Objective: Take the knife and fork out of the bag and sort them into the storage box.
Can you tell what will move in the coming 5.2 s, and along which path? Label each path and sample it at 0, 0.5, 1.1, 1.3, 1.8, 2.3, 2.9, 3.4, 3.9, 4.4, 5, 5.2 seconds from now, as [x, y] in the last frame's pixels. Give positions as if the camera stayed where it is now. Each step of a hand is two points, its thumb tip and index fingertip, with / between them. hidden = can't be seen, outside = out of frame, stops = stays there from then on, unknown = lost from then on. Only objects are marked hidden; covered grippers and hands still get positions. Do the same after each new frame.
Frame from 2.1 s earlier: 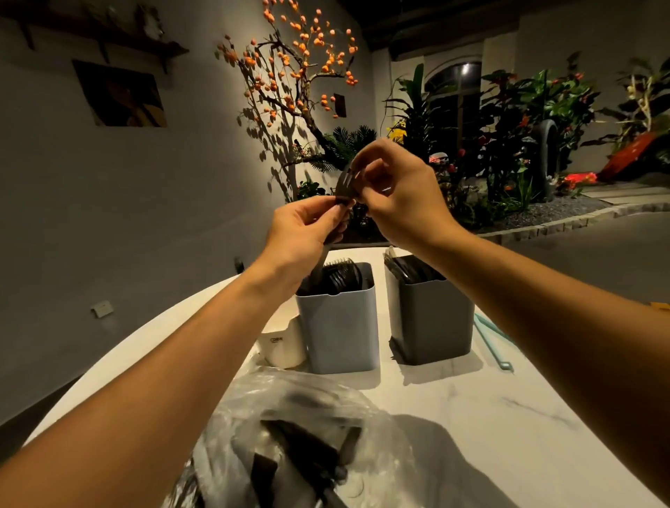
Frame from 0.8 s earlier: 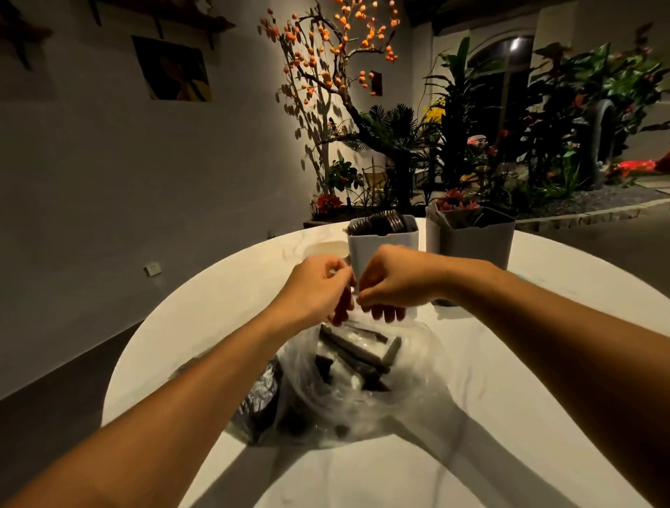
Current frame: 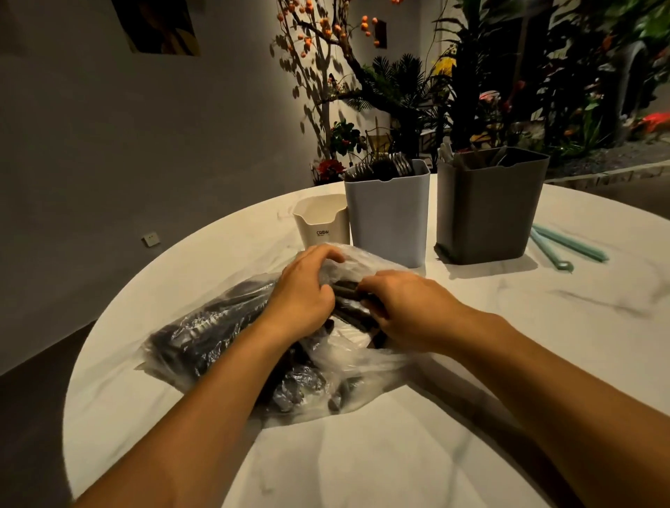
bunch of dark plastic knives: [351, 293] [357, 277] [339, 308] [333, 308] [335, 291] [358, 297] [368, 278] [381, 289] [355, 276] [363, 258] [330, 262] [331, 264]
left hand: [317, 289]/[346, 261] [346, 288]/[346, 280] [326, 305]/[344, 291] [309, 288]/[328, 281] [309, 281]/[326, 271] [351, 313]/[368, 281] [360, 285]/[361, 275] [376, 289]/[380, 259] [354, 301]/[355, 264] [335, 263]/[324, 255] [312, 241]/[319, 237] [320, 250]/[334, 243]
right hand: [361, 308]/[352, 295] [372, 264]/[359, 265] [336, 314]/[342, 290] [333, 323]/[336, 294] [356, 311]/[355, 291] [358, 293]/[351, 295] [427, 187]/[377, 232] [385, 216]/[364, 254] [378, 256]/[371, 268] [417, 237]/[409, 256] [363, 290]/[349, 286] [361, 302]/[349, 294]

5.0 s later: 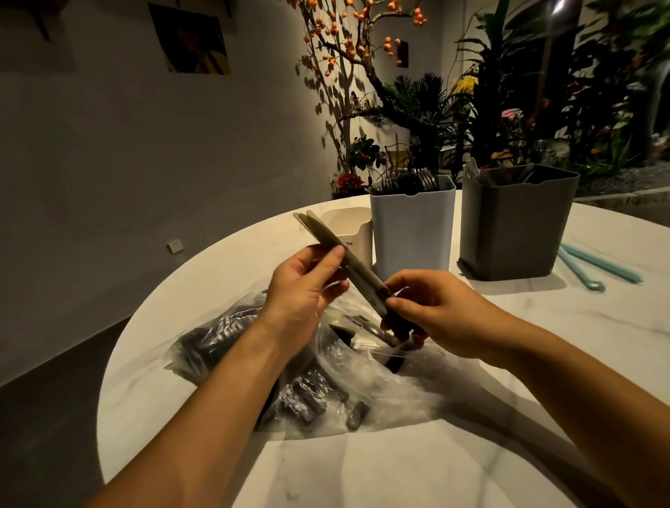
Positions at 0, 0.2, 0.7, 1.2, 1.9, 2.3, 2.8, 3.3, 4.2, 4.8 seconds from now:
clear plastic bag of cutlery: [314, 361] [314, 361] [314, 361] [314, 361] [314, 361] [314, 361] [314, 361] [314, 361] [287, 399] [279, 403]
bunch of dark plastic knives: [356, 272] [356, 274] [367, 280] [395, 270] [508, 104] [536, 89] [515, 170] hidden hidden hidden
left hand: [339, 252]/[346, 248] [346, 260]/[360, 254] [367, 270]/[376, 265] [404, 260]/[418, 241] [516, 107]/[523, 109] [542, 99]/[558, 95] [479, 143]/[502, 136] [411, 194]/[411, 201] [305, 288]/[300, 287] [252, 400]/[271, 358]
right hand: [387, 301]/[374, 297] [385, 313]/[373, 305] [376, 318]/[362, 314] [382, 227]/[373, 226] [513, 59]/[502, 64] [538, 62]/[532, 58] [546, 145]/[534, 147] [425, 217]/[418, 223] [277, 414]/[259, 357] [318, 381]/[338, 361]

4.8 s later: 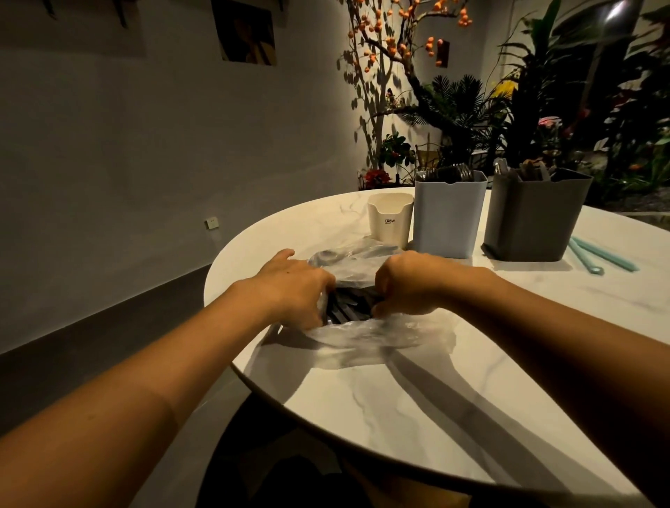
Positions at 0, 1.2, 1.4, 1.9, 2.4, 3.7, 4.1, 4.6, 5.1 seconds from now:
clear plastic bag of cutlery: [356, 304] [354, 301] [352, 300] [350, 297] [344, 287] [324, 269] [344, 264] stops
bunch of dark plastic knives: hidden hidden hidden hidden [370, 285] [380, 261] [417, 256] [417, 256] [414, 260]
left hand: [324, 315]/[335, 292] [388, 317]/[367, 323] [379, 324]/[357, 291] [374, 325]/[351, 253] [376, 306]/[349, 253] [367, 256]/[389, 236] [417, 265]/[426, 257] [414, 264]/[417, 253] [415, 269]/[411, 254]
right hand: [371, 308]/[384, 300] [369, 287]/[370, 272] [349, 308]/[363, 283] [363, 306]/[356, 276] [366, 308]/[363, 277] [385, 269]/[369, 255] [415, 258]/[409, 250] [435, 249]/[432, 245] [433, 241]/[421, 244]

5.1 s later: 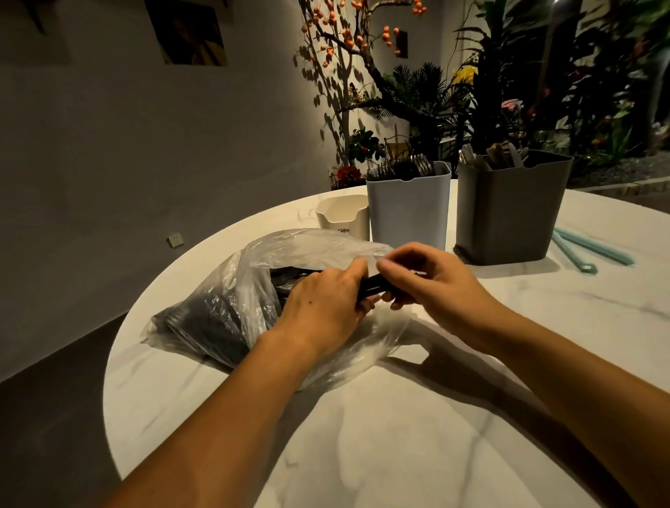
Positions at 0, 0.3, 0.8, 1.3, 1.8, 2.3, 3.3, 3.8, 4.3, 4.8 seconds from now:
bunch of dark plastic knives: [368, 285] [369, 292] [363, 293] [372, 261] [362, 256] [350, 272] [325, 230] [377, 265] [417, 229] [507, 110]
left hand: [374, 294]/[367, 274] [375, 301]/[371, 279] [366, 296]/[358, 286] [349, 281]/[336, 250] [380, 249]/[395, 261] [357, 239]/[371, 261] [345, 211]/[366, 252] [395, 278]/[397, 301] [441, 234]/[444, 242] [525, 126]/[523, 141]
right hand: [387, 261]/[375, 264] [370, 289]/[357, 280] [384, 282]/[376, 275] [420, 254]/[413, 254] [406, 261]/[394, 256] [382, 296]/[368, 291] [366, 290]/[350, 287] [351, 253]/[376, 240] [390, 184]/[393, 188] [487, 82]/[487, 94]

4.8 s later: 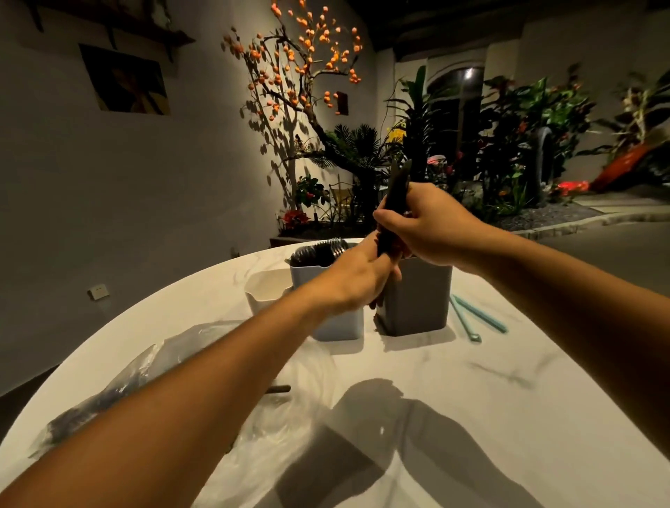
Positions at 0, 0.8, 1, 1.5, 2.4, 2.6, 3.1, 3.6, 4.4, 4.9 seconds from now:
clear plastic bag of cutlery: [220, 403] [220, 403] [220, 403] [220, 403] [196, 414] [195, 417] [192, 432] [195, 427] stops
bunch of dark plastic knives: [389, 230] [410, 240] [409, 243] hidden hidden hidden hidden hidden hidden hidden
dark plastic knife and fork bunch: hidden hidden hidden hidden hidden hidden [271, 380] [291, 371] [261, 335] [292, 351]
bunch of small clear plastic utensils: hidden hidden hidden hidden hidden hidden hidden [301, 370] [264, 294] [304, 345]
left hand: [404, 242]/[407, 249] [384, 218]/[400, 212] [366, 217]/[387, 211] [314, 258]/[318, 297] [232, 360]/[255, 334] [233, 362]/[253, 338] [263, 380]/[285, 345] [296, 378]/[297, 355] [278, 297]/[289, 316] [312, 342]/[320, 366]
right hand: [374, 207]/[376, 214] [407, 215]/[420, 218] [420, 202]/[420, 208] [324, 267]/[322, 270] [249, 399]/[236, 361] [239, 406]/[233, 375] [276, 382]/[258, 367] [299, 376]/[291, 353] [314, 348]/[298, 359] [314, 360]/[298, 361]

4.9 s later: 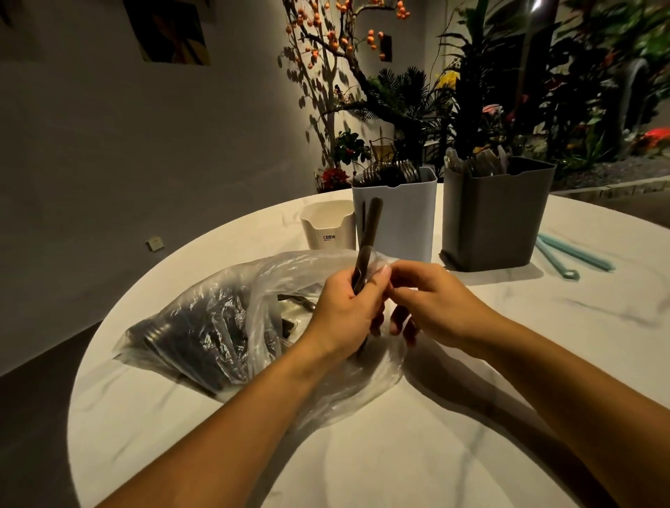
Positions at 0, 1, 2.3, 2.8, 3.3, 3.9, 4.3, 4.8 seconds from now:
dark plastic knife and fork bunch: [361, 272] [367, 287] [366, 284] [382, 292] [377, 304] [362, 288] [393, 289] [397, 268]
bunch of small clear plastic utensils: [375, 267] [366, 273] [371, 301] [375, 318] [376, 319] [346, 308] [359, 320] [336, 286]
left hand: [384, 263]/[392, 290] [397, 294]/[399, 296] [363, 249]/[398, 272] [388, 256]/[415, 260] [401, 278]/[413, 288] [363, 269]/[394, 284] [374, 275]/[405, 293] [338, 266]/[365, 268]
right hand: [384, 285]/[368, 283] [376, 273]/[372, 261] [386, 273]/[381, 270] [380, 273]/[381, 258] [383, 271]/[378, 265] [384, 286]/[373, 240] [404, 241]/[394, 259] [430, 230]/[406, 247]

